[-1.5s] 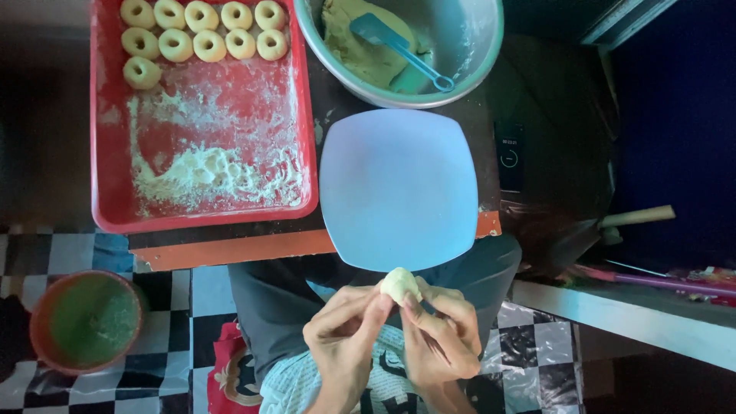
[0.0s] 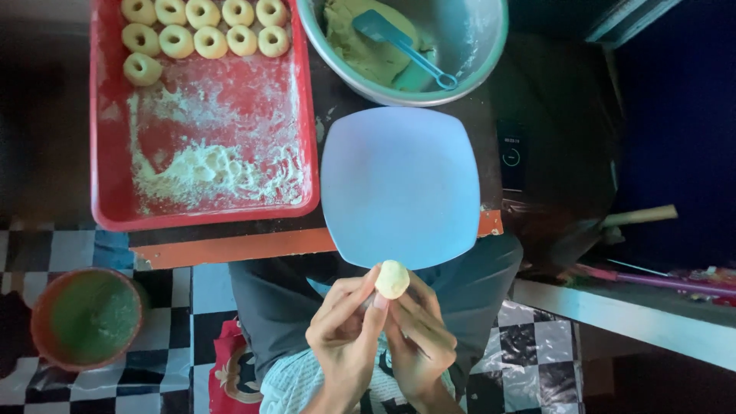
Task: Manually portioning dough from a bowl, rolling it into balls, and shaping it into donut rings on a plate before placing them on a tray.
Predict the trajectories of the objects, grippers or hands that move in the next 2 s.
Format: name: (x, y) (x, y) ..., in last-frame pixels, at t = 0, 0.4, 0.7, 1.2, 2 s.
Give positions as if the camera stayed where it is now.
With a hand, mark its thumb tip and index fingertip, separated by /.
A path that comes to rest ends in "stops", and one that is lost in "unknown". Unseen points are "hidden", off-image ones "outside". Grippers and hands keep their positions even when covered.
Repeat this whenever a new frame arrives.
small pale dough ball: (392, 279) (380, 286) (398, 295) (402, 298) (412, 300)
left hand: (388, 299)/(376, 272) (369, 292)/(364, 272) (389, 323)/(379, 282) (387, 313)/(390, 287) (409, 326)/(392, 295)
right hand: (379, 314)/(388, 295) (425, 315)/(424, 294) (404, 310)/(406, 279) (412, 314)/(413, 289) (412, 315)/(421, 293)

